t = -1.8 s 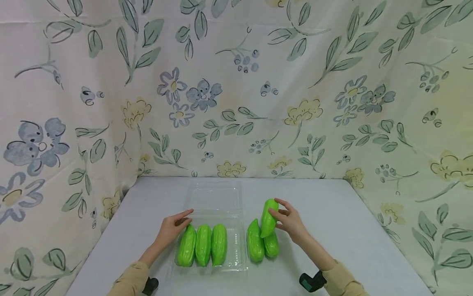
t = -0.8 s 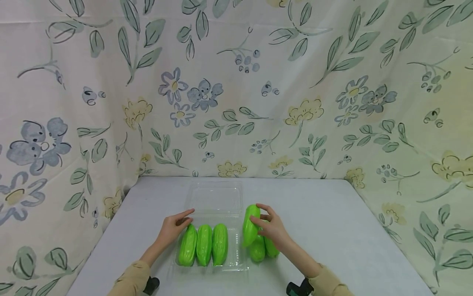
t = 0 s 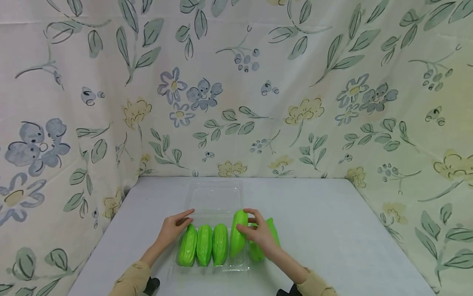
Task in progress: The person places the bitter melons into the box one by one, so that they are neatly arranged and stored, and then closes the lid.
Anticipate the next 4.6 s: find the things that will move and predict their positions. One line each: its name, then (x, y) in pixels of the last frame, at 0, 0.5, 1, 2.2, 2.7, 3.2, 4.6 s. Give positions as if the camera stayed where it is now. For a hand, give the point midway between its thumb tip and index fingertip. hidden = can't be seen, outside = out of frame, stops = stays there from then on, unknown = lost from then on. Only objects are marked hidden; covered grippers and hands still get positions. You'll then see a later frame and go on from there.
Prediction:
green bitter melon: (238, 233) (234, 237) (233, 240) (234, 243) stops
right hand: (240, 219) (233, 226) (229, 229) (228, 231) (228, 231) (228, 231) (235, 230)

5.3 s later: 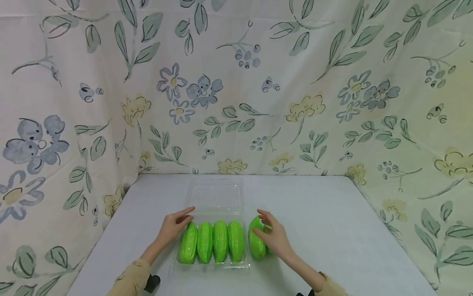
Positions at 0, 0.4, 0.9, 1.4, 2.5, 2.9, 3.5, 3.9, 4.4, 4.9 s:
right hand: (254, 221) (265, 216) (270, 219) (267, 226) (267, 228) (267, 228) (267, 228) (268, 228) (271, 225) (273, 221)

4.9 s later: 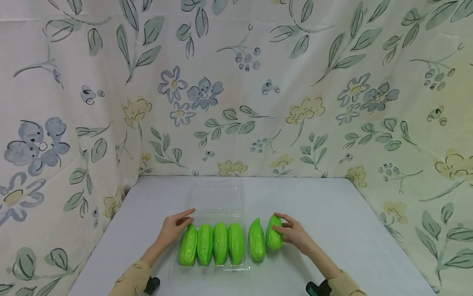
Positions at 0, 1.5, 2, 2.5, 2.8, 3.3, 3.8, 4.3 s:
green bitter melon: (275, 233) (261, 231) (254, 233) (246, 235) (241, 236) (233, 237) (225, 240) (214, 241)
right hand: (273, 222) (260, 219) (252, 222) (244, 223) (240, 224) (231, 224) (223, 228) (211, 228)

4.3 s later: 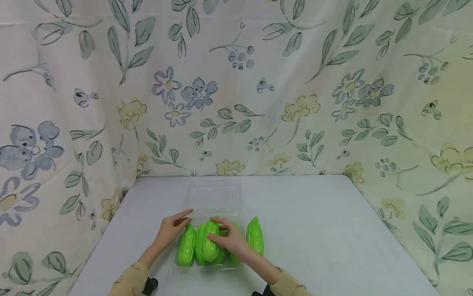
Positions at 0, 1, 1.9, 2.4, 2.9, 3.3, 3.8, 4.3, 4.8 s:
green bitter melon: (211, 240) (198, 242) (193, 241) stops
right hand: (208, 228) (195, 232) (191, 232) (191, 233) (193, 234) (197, 232) (202, 227) (211, 222) (225, 216)

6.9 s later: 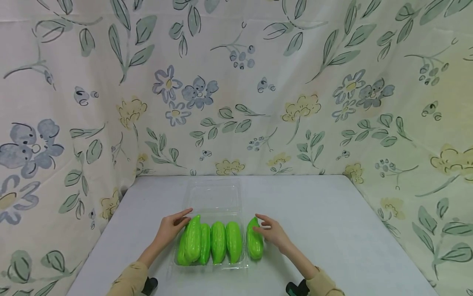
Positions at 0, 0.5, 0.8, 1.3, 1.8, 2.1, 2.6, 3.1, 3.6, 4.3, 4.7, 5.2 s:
green bitter melon: (255, 239) (255, 239) (254, 239) (254, 239) (254, 239) (254, 240) (254, 240) (256, 233) (261, 224) (268, 218) (263, 218) (253, 219)
right hand: (254, 224) (250, 231) (249, 233) (249, 233) (249, 233) (250, 233) (250, 233) (254, 226) (259, 217) (266, 210) (261, 210) (252, 211)

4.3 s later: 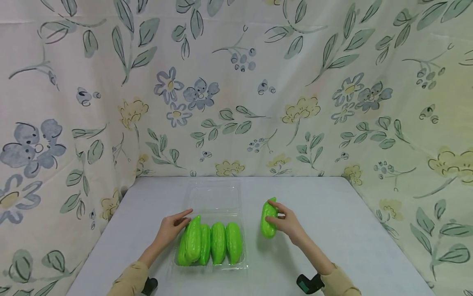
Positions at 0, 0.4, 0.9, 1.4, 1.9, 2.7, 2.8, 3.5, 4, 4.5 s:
green bitter melon: (269, 218) (264, 218) (254, 219) (245, 219) (234, 220) (231, 226) (230, 228) (227, 234) stops
right hand: (267, 211) (261, 211) (252, 212) (243, 212) (232, 212) (229, 217) (228, 219) (223, 226) stops

